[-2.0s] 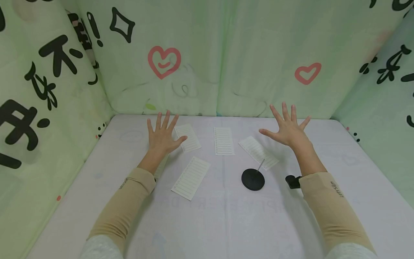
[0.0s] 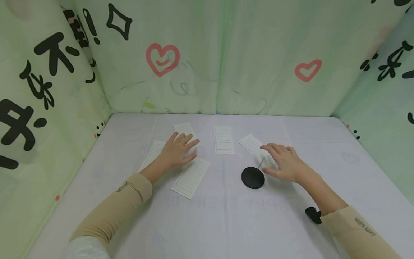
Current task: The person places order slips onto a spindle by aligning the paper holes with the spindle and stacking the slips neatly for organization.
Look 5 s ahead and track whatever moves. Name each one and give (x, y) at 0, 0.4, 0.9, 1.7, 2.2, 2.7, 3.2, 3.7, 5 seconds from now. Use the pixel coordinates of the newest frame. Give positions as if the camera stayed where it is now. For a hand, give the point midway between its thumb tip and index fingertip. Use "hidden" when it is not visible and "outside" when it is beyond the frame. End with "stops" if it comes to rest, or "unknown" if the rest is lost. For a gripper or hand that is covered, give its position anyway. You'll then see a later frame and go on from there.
white lined order slip: (191, 178) (191, 178) (191, 178) (191, 178) (191, 178) (191, 178) (192, 176) (200, 172) (236, 162)
left hand: (203, 147) (205, 153) (203, 155) (203, 157) (203, 157) (203, 156) (203, 154) (211, 149) (240, 136)
right hand: (266, 157) (259, 168) (256, 174) stops

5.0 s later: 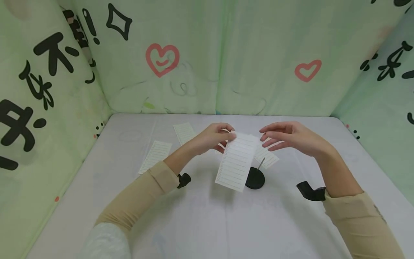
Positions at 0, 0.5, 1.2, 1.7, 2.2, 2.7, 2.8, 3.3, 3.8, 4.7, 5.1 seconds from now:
white lined order slip: (237, 162) (239, 161) (242, 159) (245, 165) (244, 167) (244, 168) (244, 168) (245, 167) (244, 171) (238, 181) (236, 183)
left hand: (240, 137) (244, 136) (234, 164) (232, 172) (231, 173) (231, 174) (231, 174) (233, 174) (231, 176) (227, 186) (226, 187)
right hand: (268, 135) (258, 140) (265, 142) (272, 153) (271, 157) (270, 157) (270, 158) (270, 157) (268, 161) (262, 173) (261, 175)

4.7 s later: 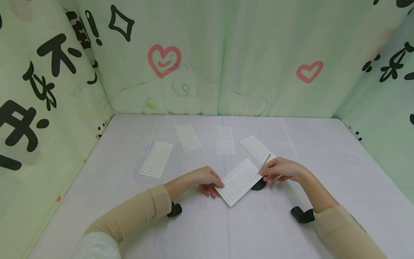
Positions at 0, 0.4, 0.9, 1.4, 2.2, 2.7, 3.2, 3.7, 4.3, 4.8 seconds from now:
left hand: (228, 187) (227, 188) (227, 188) (215, 175) (169, 142) (167, 142) (167, 143) (166, 141) (168, 140) (172, 139)

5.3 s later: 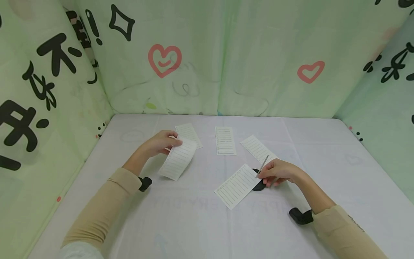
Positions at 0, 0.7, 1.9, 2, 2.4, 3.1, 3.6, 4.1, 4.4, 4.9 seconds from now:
white lined order slip: (178, 159) (203, 161) (241, 172) (241, 172) (245, 167) (248, 166) stops
left hand: (187, 141) (209, 141) (249, 148) (249, 149) (245, 160) (236, 173) stops
right hand: (264, 178) (268, 165) (264, 150) (264, 151) (270, 148) (274, 151) (274, 151) (276, 152) (276, 152) (275, 156)

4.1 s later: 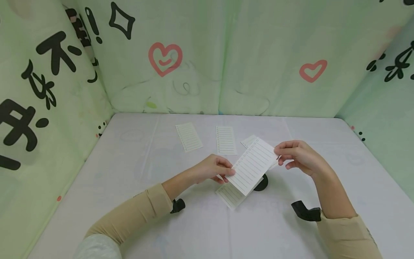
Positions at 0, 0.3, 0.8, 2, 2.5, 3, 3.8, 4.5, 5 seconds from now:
white lined order slip: (252, 166) (252, 166) (251, 168) (240, 184) stops
left hand: (239, 172) (240, 172) (239, 175) (229, 186) (229, 187) (228, 187) (218, 173) (195, 134) (188, 125)
right hand: (277, 152) (278, 152) (276, 156) (266, 174) stops

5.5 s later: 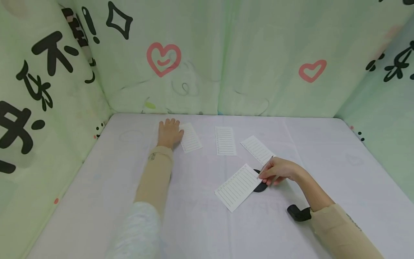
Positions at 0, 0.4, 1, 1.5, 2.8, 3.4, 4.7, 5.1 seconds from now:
white lined order slip: (190, 137) (190, 137) (191, 138) (191, 137) (192, 137) (191, 132) (216, 139) (235, 149)
left hand: (187, 126) (189, 126) (189, 127) (189, 127) (192, 125) (189, 119) (207, 125) (227, 131)

